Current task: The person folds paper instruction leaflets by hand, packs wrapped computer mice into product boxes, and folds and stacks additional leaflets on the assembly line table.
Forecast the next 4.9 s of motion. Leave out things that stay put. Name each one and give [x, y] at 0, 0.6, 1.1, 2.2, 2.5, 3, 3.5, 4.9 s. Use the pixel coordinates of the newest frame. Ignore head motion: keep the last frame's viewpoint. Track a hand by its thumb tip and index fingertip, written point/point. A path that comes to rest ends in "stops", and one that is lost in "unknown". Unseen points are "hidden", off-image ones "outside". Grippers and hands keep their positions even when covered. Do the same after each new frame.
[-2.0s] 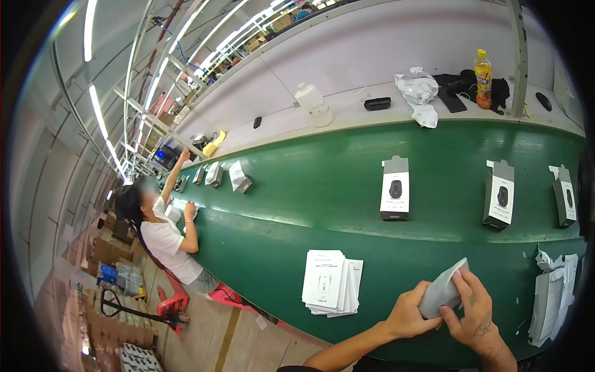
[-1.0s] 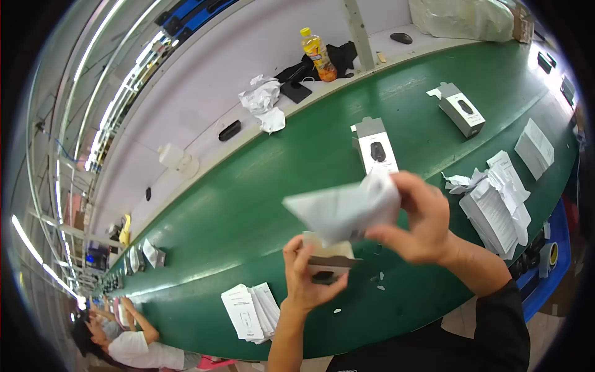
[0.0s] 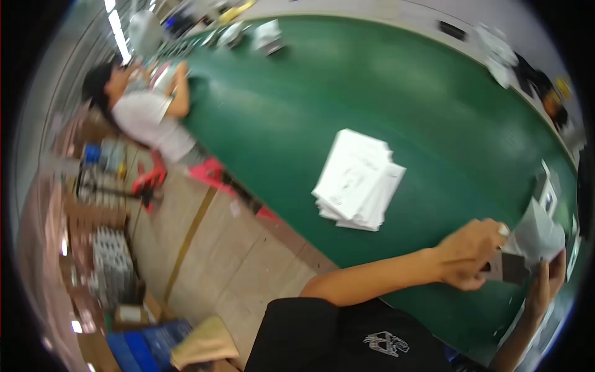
mouse in white wrapping: [536, 234] [524, 242] [525, 270] hidden hidden hidden hidden hidden
open grey and white mouse box: [504, 265] [485, 263] [483, 272] [466, 258] [472, 219] [499, 172] stops
left hand: [481, 273]/[503, 239] [476, 279]/[504, 247] [480, 283]/[505, 247] [477, 286]/[501, 253] [486, 272]/[497, 204] unknown
right hand: [547, 263]/[555, 238] [546, 257]/[543, 229] [519, 286]/[536, 249] [485, 318]/[492, 273] [493, 303]/[513, 286] [449, 310]/[455, 299] [246, 278]/[241, 274] unknown

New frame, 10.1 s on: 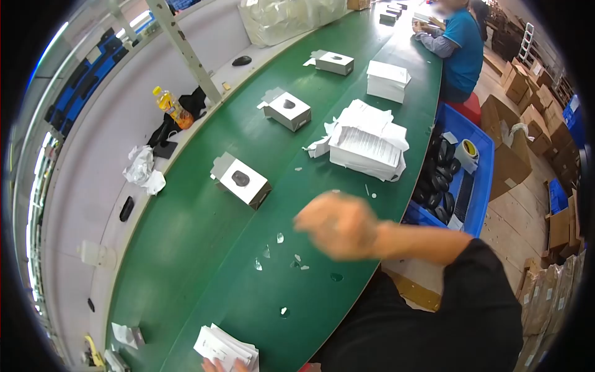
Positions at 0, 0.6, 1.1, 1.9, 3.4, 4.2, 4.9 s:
thin printed paper sheet: [364, 146] [354, 151] [289, 215] [210, 272] [203, 261] [198, 264] [205, 259]
white instruction leaflet: hidden [217, 343] [192, 343] [245, 232] [231, 265] [223, 275] [224, 276]
left hand: [237, 360]/[212, 359] [248, 363]/[245, 360] [202, 366]/[192, 366] [225, 279]/[227, 275] [232, 282]/[233, 280] [220, 287]/[224, 284] [222, 287]/[224, 284]
right hand: [318, 237]/[306, 229] [378, 164]/[380, 162] [322, 197]/[321, 195] [263, 226]/[259, 220] [240, 258]/[243, 256] [238, 269]/[235, 268] [239, 271]/[240, 270]

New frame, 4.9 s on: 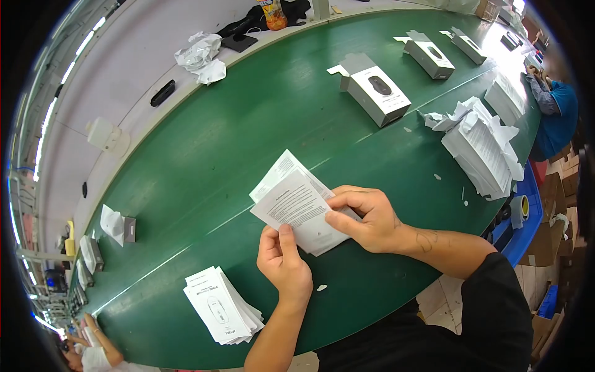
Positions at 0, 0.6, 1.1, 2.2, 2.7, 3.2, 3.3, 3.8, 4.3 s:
stack of white instruction leaflets: [221, 306] [221, 306] [221, 306] [221, 306] [221, 306] [213, 310] [213, 310] [210, 306] [203, 318]
thin printed paper sheet: [284, 177] [295, 193] [297, 187] [260, 204] [297, 193] [341, 209] [361, 208] [380, 244] [380, 244]
white instruction leaflet: [299, 213] [316, 216] [318, 213] [266, 217] [304, 205] [351, 216] [370, 213] [383, 249] [383, 249]
left hand: [285, 227]/[287, 223] [295, 230]/[291, 234] [300, 230]/[289, 221] [250, 257]/[231, 242] [246, 271]/[231, 257] [185, 328]/[177, 315] [190, 330]/[184, 316] [191, 342]/[182, 326] [195, 352]/[178, 340]
right hand: [330, 216]/[330, 214] [321, 220]/[323, 215] [322, 218]/[319, 200] [323, 215]/[315, 203] [334, 209]/[323, 198] [346, 239]/[332, 228] [365, 233]/[350, 220] [237, 346]/[221, 308] outside/[221, 344]

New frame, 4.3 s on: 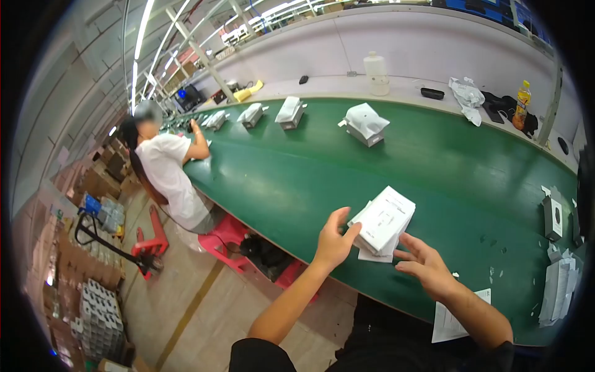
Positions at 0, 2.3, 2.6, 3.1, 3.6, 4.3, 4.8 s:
left hand: [359, 229]/[350, 212] [415, 320]/[431, 308] [399, 293]/[406, 281] [397, 291]/[401, 276] [423, 301]/[422, 284] [418, 303]/[416, 282] [407, 299]/[409, 278]
right hand: [404, 270]/[405, 238] outside/[505, 344] unknown

